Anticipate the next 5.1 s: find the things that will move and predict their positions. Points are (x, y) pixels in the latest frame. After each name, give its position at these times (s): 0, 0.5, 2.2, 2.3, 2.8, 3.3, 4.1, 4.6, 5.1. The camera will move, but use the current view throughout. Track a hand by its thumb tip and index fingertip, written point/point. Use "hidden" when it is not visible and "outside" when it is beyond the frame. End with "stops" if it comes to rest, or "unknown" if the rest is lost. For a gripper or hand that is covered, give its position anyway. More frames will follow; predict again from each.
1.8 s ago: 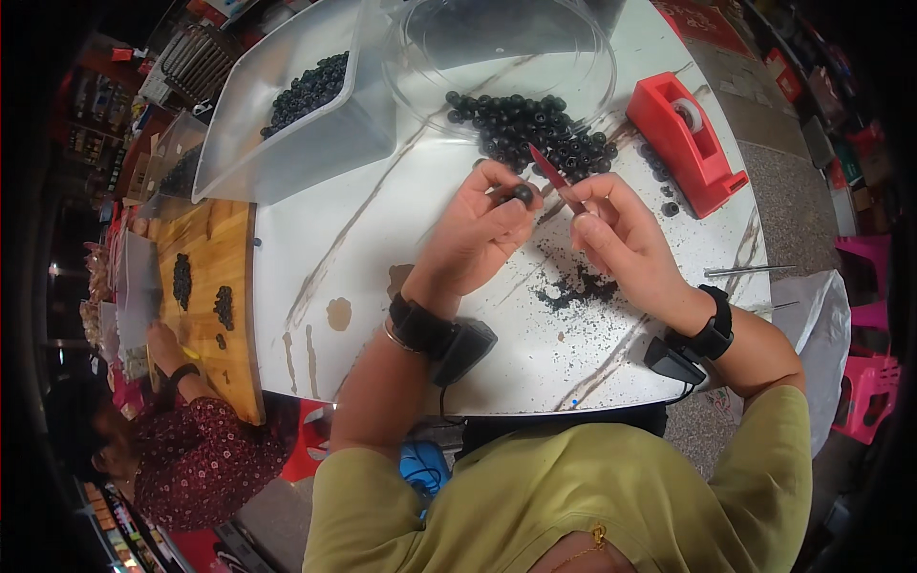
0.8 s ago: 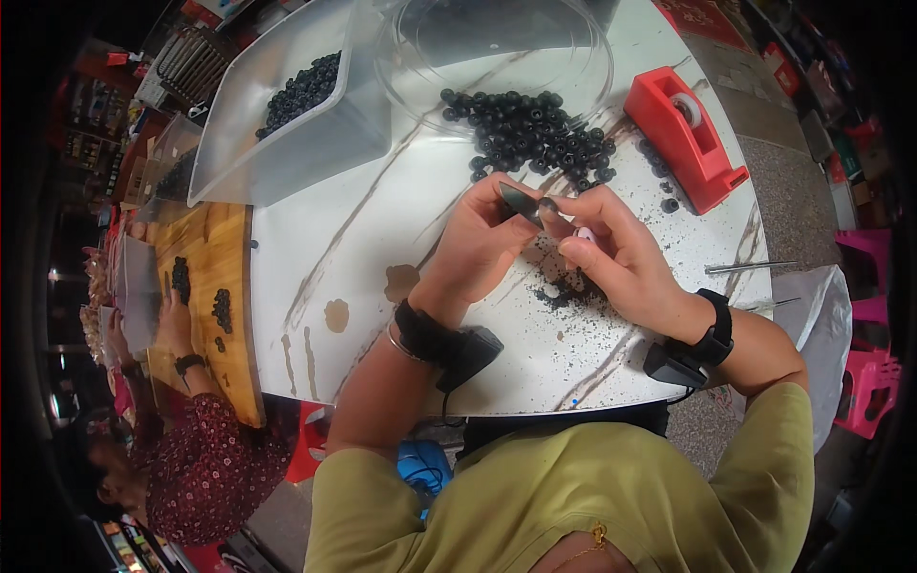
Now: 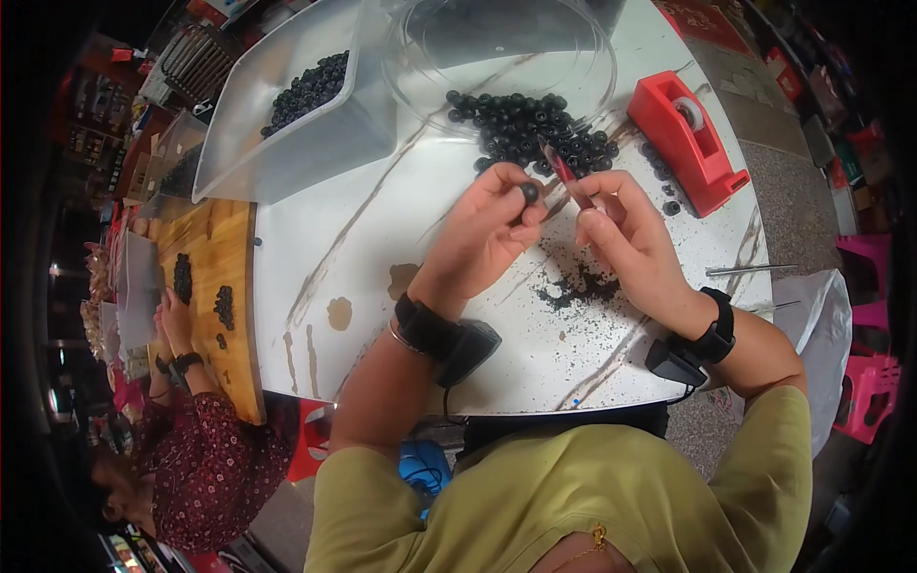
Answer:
small paring knife: (572, 183) (569, 181) (550, 218) (550, 218) (552, 219) (550, 227) (579, 166) (677, 92) (659, 96)
black bead: hidden hidden (552, 209) (552, 209) (548, 211) (548, 211) (295, 41) hidden hidden
left hand: (518, 191)/(521, 180) (506, 173)/(502, 169) (539, 220)/(539, 201) (539, 220)/(538, 201) (541, 220)/(540, 203) (537, 222)/(535, 205) (290, 48)/(282, 43) (603, 210)/(608, 178) (627, 208)/(622, 139)
right hand: (590, 213)/(578, 191) (590, 213)/(574, 191) (573, 252)/(564, 213) (573, 253)/(564, 214) (574, 253)/(562, 216) (573, 257)/(560, 218) (600, 206)/(583, 186) (676, 136)/(659, 116) (670, 138)/(649, 116)

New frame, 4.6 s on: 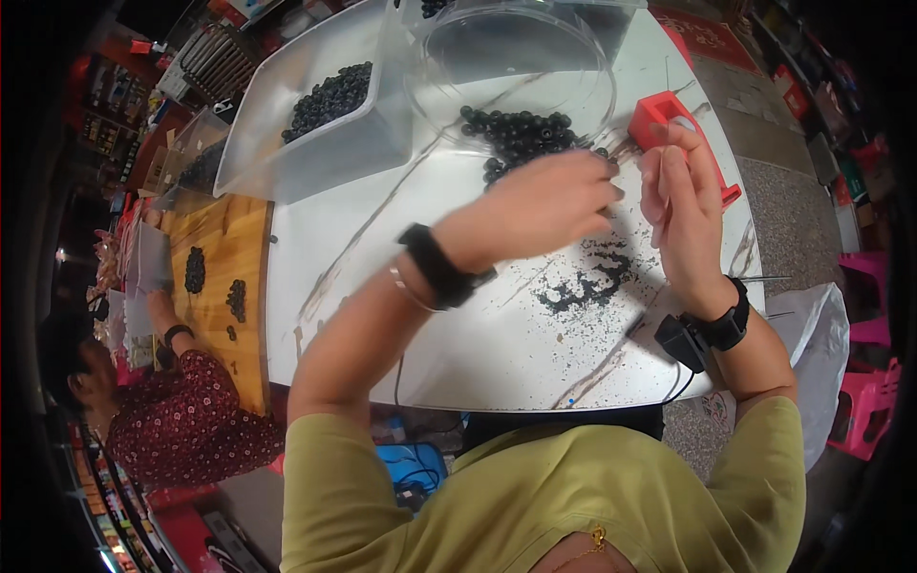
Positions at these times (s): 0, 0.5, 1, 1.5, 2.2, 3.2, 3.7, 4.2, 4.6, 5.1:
small paring knife: (669, 112) (653, 115) (642, 117) (637, 119) (635, 124) (609, 145) (593, 162) (562, 199) (543, 237) (541, 246)
black bead: hidden hidden hidden hidden hidden hidden (525, 261) (533, 232) (538, 229) (542, 234)
pile of black beads: (539, 149) (535, 160) (525, 161) (544, 182) (561, 210) (517, 193) stops
left hand: (601, 221)/(606, 192) (625, 221)/(622, 156) (619, 200)/(615, 145) (599, 250)/(595, 196) (618, 201)/(615, 156) (524, 243)/(527, 224) (528, 274)/(523, 253) (529, 242)/(534, 216) (532, 244)/(533, 217) (529, 249)/(532, 223)
right hand: (667, 153)/(653, 134) (662, 154)/(643, 134) (654, 157)/(635, 140) (649, 164)/(631, 145) (646, 165)/(626, 150) (625, 180)/(606, 168) (608, 197)/(593, 185) (588, 232)/(570, 222) (572, 261)/(558, 224) (566, 275)/(556, 240)

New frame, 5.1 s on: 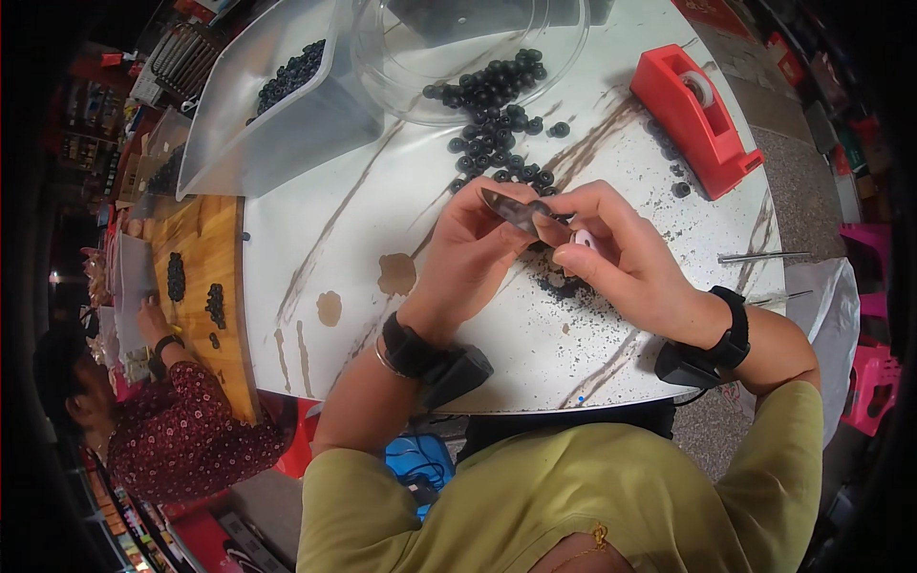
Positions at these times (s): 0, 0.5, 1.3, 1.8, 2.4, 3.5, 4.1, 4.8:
small paring knife: (537, 223) (541, 223) (556, 182) (555, 182) (552, 174) (541, 207) (542, 208) (541, 224)
black bead: (537, 209) (536, 211) (460, 172) hidden hidden hidden hidden hidden
black bead: hidden hidden hidden hidden (459, 183) (542, 196) (546, 199) (544, 208)
left hand: (523, 227)/(524, 196) (524, 231)/(525, 197) (452, 176)/(462, 155) (404, 120)/(393, 123) (456, 192)/(442, 182) (530, 213)/(532, 186) (533, 218)/(533, 189) (528, 224)/(527, 200)
right hand: (568, 256)/(554, 215) (569, 257)/(553, 219) (579, 220)/(564, 196) (576, 219)/(564, 200) (581, 210)/(565, 191) (572, 243)/(557, 197) (571, 247)/(559, 204) (569, 257)/(557, 216)

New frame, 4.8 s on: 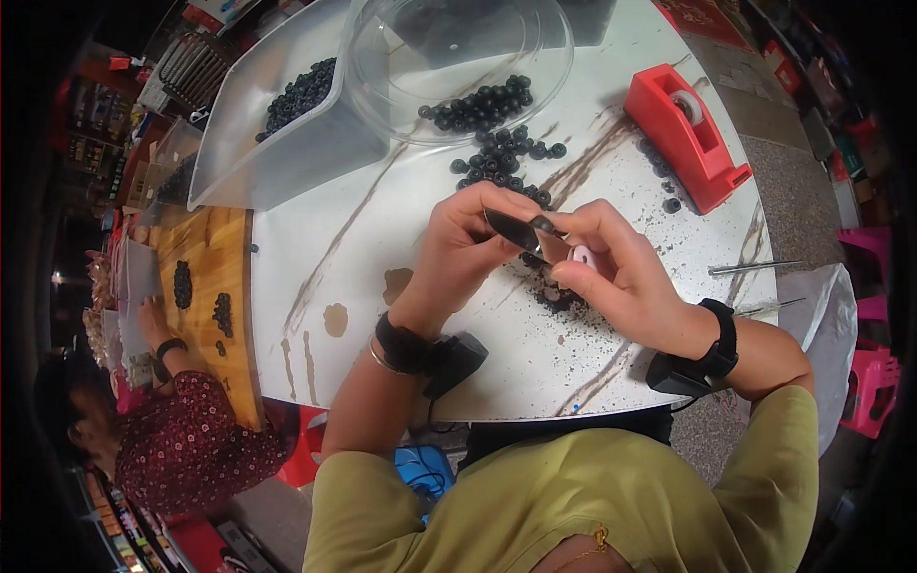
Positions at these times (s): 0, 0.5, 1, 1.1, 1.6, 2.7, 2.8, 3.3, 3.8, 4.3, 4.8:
small paring knife: (539, 241) (539, 238) (537, 238) (538, 237) (537, 241) (540, 227) (542, 224) (543, 219) (545, 216) (545, 215) (548, 207)
black bead: (542, 225) (542, 224) (542, 225) (542, 224) (541, 226) (534, 226) (525, 224) (454, 169) (414, 177) hidden hidden
black bead: hidden hidden hidden hidden hidden hidden hidden hidden hidden (465, 191) (508, 190)
left hand: (526, 240)/(526, 218) (527, 242)/(528, 219) (527, 243)/(523, 224) (528, 242)/(526, 224) (527, 244)/(524, 228) (527, 246)/(531, 221) (524, 242)/(528, 214) (446, 180)/(444, 139) (405, 158)/(426, 152) (462, 206)/(458, 185) (500, 203)/(503, 196)
right hand: (565, 271)/(553, 232) (566, 271)/(552, 232) (565, 271)/(552, 233) (565, 272)/(553, 234) (565, 271)/(555, 238) (566, 268)/(555, 234) (568, 264)/(556, 231) (571, 254)/(557, 224) (572, 255)/(559, 225) (573, 250)/(558, 224) (575, 240)/(559, 218)

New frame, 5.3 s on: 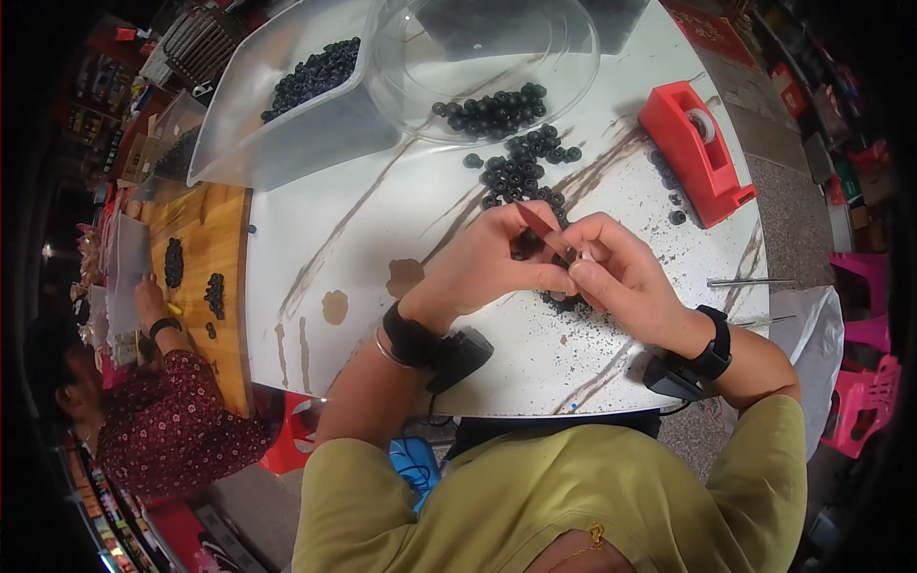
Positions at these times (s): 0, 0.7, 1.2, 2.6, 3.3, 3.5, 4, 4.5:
small paring knife: (550, 236) (571, 202) (558, 215) (555, 227) (553, 228) (553, 233) (581, 188) (571, 191)
black bead: (565, 259) (561, 231) (552, 215) (557, 215) (556, 220) (556, 222) (535, 207) hidden
left hand: (564, 282)/(563, 256) (544, 224)/(562, 217) (541, 219)/(546, 203) (545, 226)/(542, 214) (548, 230)/(547, 214) (544, 234)/(545, 214) (529, 209)/(532, 199) (510, 216)/(509, 219)
right hand: (580, 263)/(562, 241) (592, 233)/(575, 220) (581, 244)/(567, 214) (577, 265)/(568, 220) (577, 268)/(568, 224) (579, 268)/(571, 228) (597, 230)/(585, 206) (591, 236)/(579, 212)

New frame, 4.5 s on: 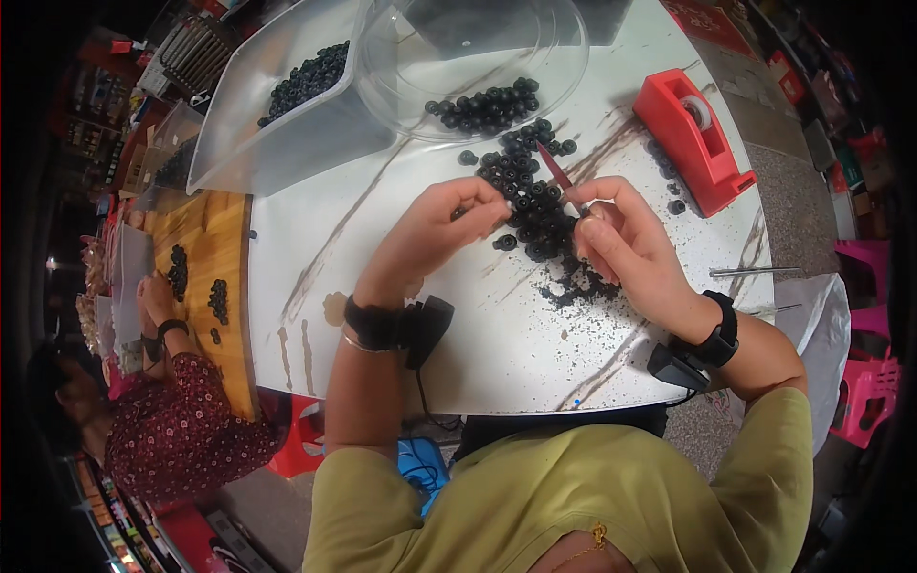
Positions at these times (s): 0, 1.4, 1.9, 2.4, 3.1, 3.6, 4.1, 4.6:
small paring knife: (565, 183) (554, 183) (544, 215) (548, 218) (547, 225) (550, 219) (548, 233) (546, 231)
black bead: hidden (509, 188) (540, 206) (549, 208) (553, 214) stops
left hand: (505, 211)/(504, 215) (500, 186)/(517, 181) (531, 224)/(533, 193) (539, 224)/(543, 197) (536, 244)/(533, 210) (544, 234)/(538, 212) (542, 243)/(539, 215) (543, 244)/(540, 215)
right hand: (586, 228)/(574, 205) (584, 225)/(564, 207) (576, 246)/(562, 207) (574, 253)/(564, 213) (572, 261)/(565, 219) stops

